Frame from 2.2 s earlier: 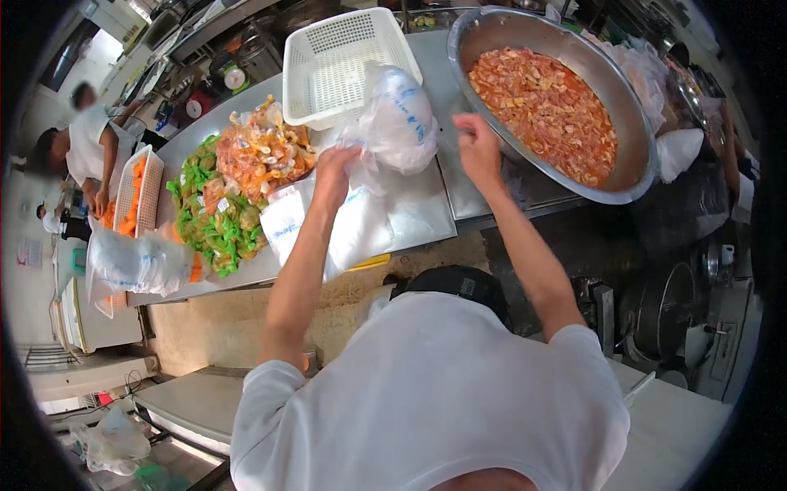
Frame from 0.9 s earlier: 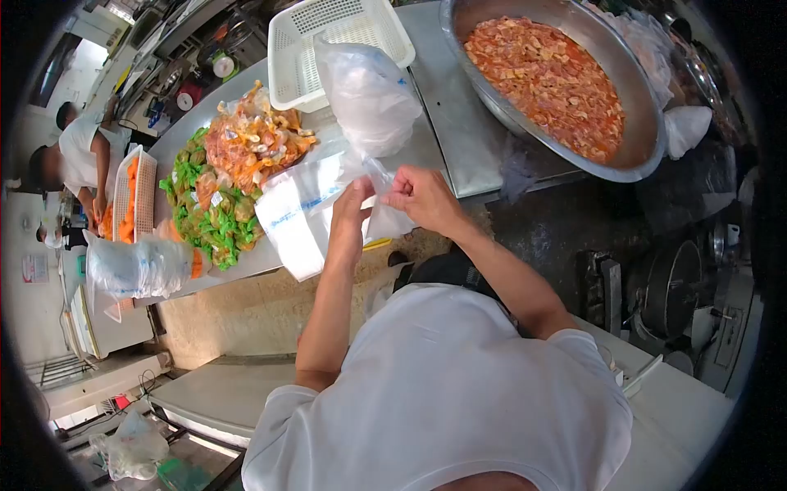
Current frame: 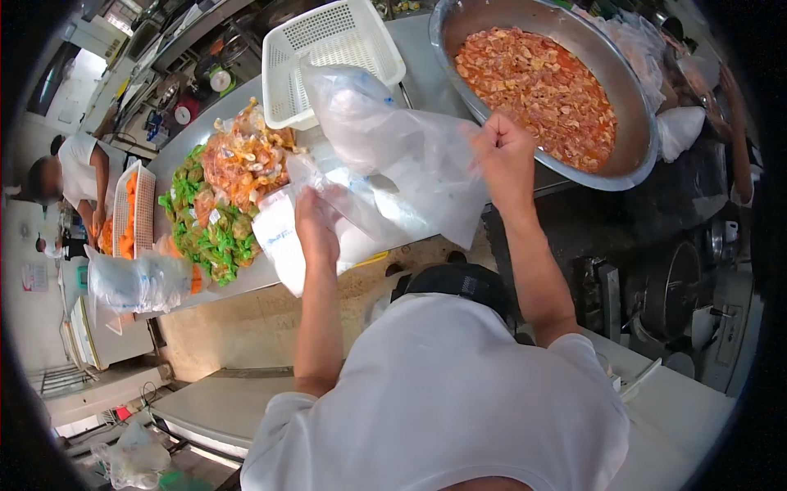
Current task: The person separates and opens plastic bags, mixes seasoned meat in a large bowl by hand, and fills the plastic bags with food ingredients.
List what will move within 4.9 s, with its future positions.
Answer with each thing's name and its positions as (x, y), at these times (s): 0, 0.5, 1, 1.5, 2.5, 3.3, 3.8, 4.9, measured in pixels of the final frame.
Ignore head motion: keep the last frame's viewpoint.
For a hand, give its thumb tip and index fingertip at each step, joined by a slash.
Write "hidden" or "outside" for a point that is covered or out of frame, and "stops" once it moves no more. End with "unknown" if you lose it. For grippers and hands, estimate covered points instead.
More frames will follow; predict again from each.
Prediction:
clear plastic bag with blue print: (400, 178) (364, 187) (443, 144) (406, 195) (344, 219) (336, 79) (364, 119) hidden
clear plastic bag with blue print: hidden hidden hidden hidden hidden (312, 229) (341, 220) (343, 87)
left hand: (308, 189)/(320, 184) (338, 188)/(349, 191) (267, 225)/(276, 224) (354, 215)/(377, 201) (344, 206)/(367, 196) (310, 103)/(300, 89) (338, 181)/(327, 186) (304, 101)/(302, 93)
right hand: (467, 132)/(491, 149) (421, 160)/(437, 167) (461, 141)/(470, 160) (455, 150)/(468, 157) (370, 201)/(377, 196) (387, 121)/(391, 104) (431, 138)/(423, 131) (376, 108)/(388, 96)

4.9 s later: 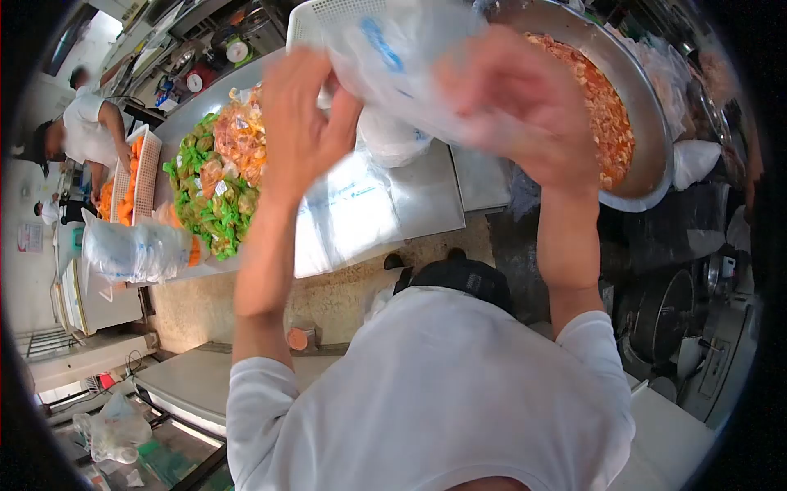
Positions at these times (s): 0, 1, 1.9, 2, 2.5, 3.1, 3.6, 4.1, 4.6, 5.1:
clear plastic bag with blue print: (406, 68) (399, 91) hidden hidden hidden hidden hidden hidden hidden hidden
clear plastic bag with blue print: (350, 206) (356, 204) (426, 86) (393, 29) (405, 98) (404, 90) (404, 90) hidden hidden hidden
clear plastic bag with blue print: hidden hidden hidden hidden hidden (354, 203) (427, 155) (405, 95) (406, 87) (406, 87)
left hand: (353, 76)/(350, 67) (350, 197)/(344, 202) (385, 110)/(372, 108) (383, 67)/(368, 60) (387, 136)/(379, 113) (360, 197)/(356, 203) (357, 169)/(370, 187) (385, 126)/(382, 103) (366, 165)/(355, 168) (367, 186)/(366, 192)
right hand: (447, 96)/(459, 87) (447, 172)/(441, 164) (487, 111)/(515, 100) (452, 82)/(464, 69) (444, 139)/(438, 135) (387, 197)/(390, 192) (462, 123)/(477, 129) (448, 122)/(446, 118) (468, 133)/(462, 125) (377, 199)/(384, 196)

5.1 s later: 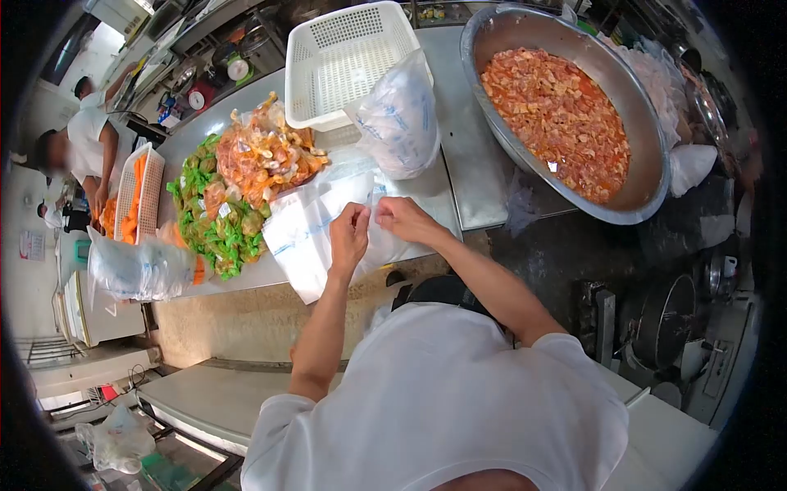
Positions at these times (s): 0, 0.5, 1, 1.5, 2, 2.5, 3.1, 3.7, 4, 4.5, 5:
clear plastic bag with blue print: (363, 221) (444, 169) (397, 121) (403, 116) (403, 116) (403, 116) hidden hidden hidden hidden hidden
clear plastic bag with blue print: hidden hidden hidden (359, 222) (366, 234) (408, 188) (399, 121) (405, 117) (405, 117) (405, 117) hidden
clear plastic bag with blue print: hidden hidden hidden hidden hidden hidden hidden (352, 218) (361, 223) (388, 206) (408, 82)
left hand: (366, 209)/(366, 215) (399, 204)/(404, 217) (383, 152)/(382, 139) (356, 217)/(346, 222) (379, 223)/(380, 221) (363, 183)/(383, 182) (380, 153)/(382, 145) (351, 212)/(344, 217) (345, 220)/(343, 225) (336, 196)/(355, 203) (375, 119)/(366, 117)
right hand: (377, 223)/(383, 218) (475, 124)/(496, 130) (443, 145)/(438, 138) (453, 185)/(444, 177) (375, 236)/(387, 230) (438, 189)/(463, 197) (441, 140)/(437, 133) (460, 163)/(452, 150) (393, 213)/(392, 205) (412, 185)/(431, 197) (451, 128)/(451, 121)

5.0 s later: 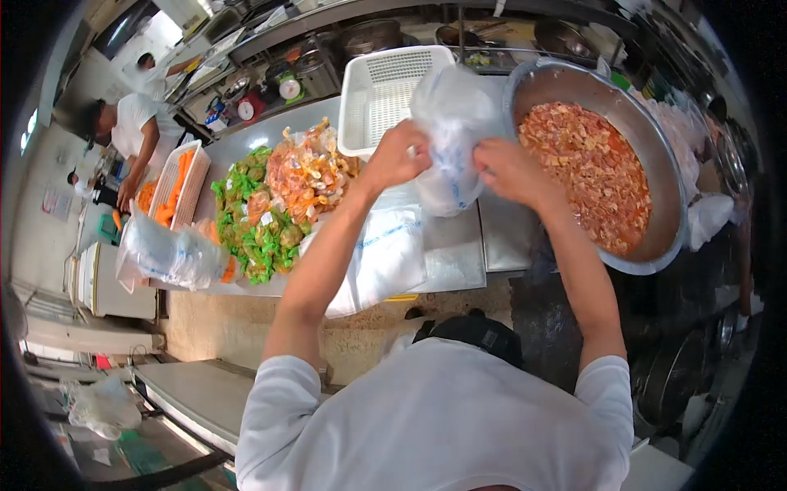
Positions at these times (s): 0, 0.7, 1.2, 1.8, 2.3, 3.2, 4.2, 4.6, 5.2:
clear plastic bag with blue print: (455, 129) (448, 165) (449, 168) (461, 167) (461, 167) hidden hidden hidden hidden
clear plastic bag with blue print: hidden hidden hidden (392, 246) (402, 259) (460, 168) (466, 162) stops
clear plastic bag with blue print: hidden hidden hidden hidden hidden hidden (399, 250) (431, 208) (508, 215)
left hand: (423, 157)/(415, 155) (423, 184)/(427, 169) (430, 176)/(432, 169) (390, 246)/(380, 248) (403, 253)/(404, 253) (434, 188)/(432, 182) (401, 248)/(395, 252) (414, 214)/(424, 224) (450, 205)/(442, 222)
right hand: (487, 173)/(488, 167) (486, 167)/(484, 159) (472, 162)/(466, 163) (482, 235)/(479, 236) (405, 271)/(422, 266) (491, 204)/(492, 203) (404, 263)/(414, 259) (453, 232)/(476, 240) (563, 194)/(571, 196)

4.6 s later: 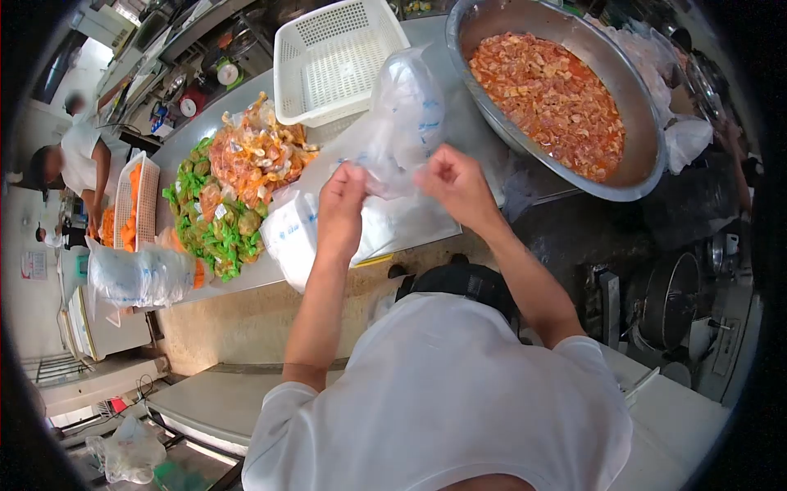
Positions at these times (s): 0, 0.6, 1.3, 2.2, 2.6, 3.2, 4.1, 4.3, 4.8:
clear plastic bag with blue print: (379, 160) (469, 151) (408, 112) (409, 109) (409, 109) (409, 109) hidden hidden hidden
clear plastic bag with blue print: hidden hidden hidden (359, 214) (370, 220) (383, 199) (401, 107) (399, 113) (410, 109)
left hand: (362, 171)/(376, 179) (397, 151)/(392, 173) (393, 154)/(388, 138) (353, 204)/(351, 210) (361, 206)/(359, 211) (353, 196)/(364, 193) (389, 145)/(382, 144) (389, 151)/(383, 149) (393, 197)/(397, 190)
right hand: (411, 182)/(439, 186) (534, 116)/(544, 118) (443, 162)/(439, 157) (374, 213)/(380, 203) (392, 199)/(402, 190) (413, 203)/(429, 204) (451, 147)/(445, 142) (458, 144)/(452, 139) (402, 217)/(417, 217)

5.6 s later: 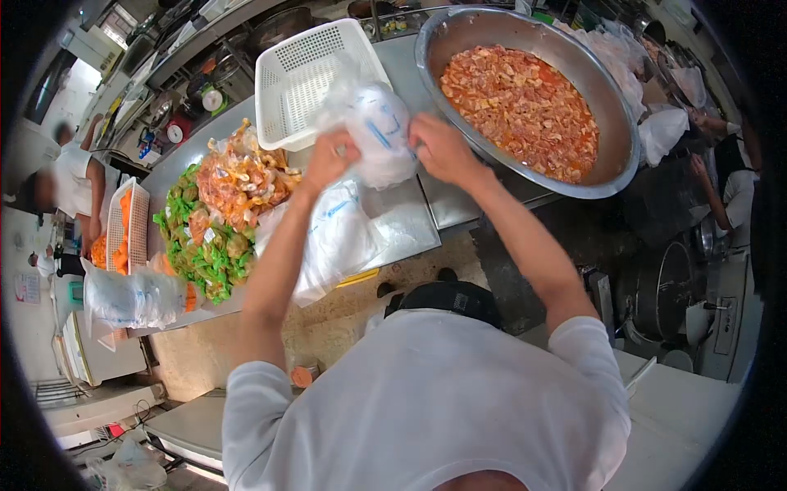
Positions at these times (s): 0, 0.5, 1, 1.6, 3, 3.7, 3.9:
clear plastic bag with blue print: hidden (340, 230) (349, 229) (346, 103) (374, 134) hidden hidden
clear plastic bag with blue print: hidden hidden hidden hidden (349, 224) (368, 119) (373, 125)
left hand: (351, 151)/(353, 149) (352, 184)/(339, 185) (346, 231)/(344, 232) (340, 111)/(334, 90) (357, 227)/(356, 228) (347, 153)/(342, 151) (353, 163)/(348, 153)
right hand: (423, 145)/(417, 138) (433, 157)/(425, 151) (360, 238)/(360, 234) (406, 134)/(418, 120) (363, 245)/(375, 238) (415, 139)/(413, 136) (417, 154)/(414, 154)

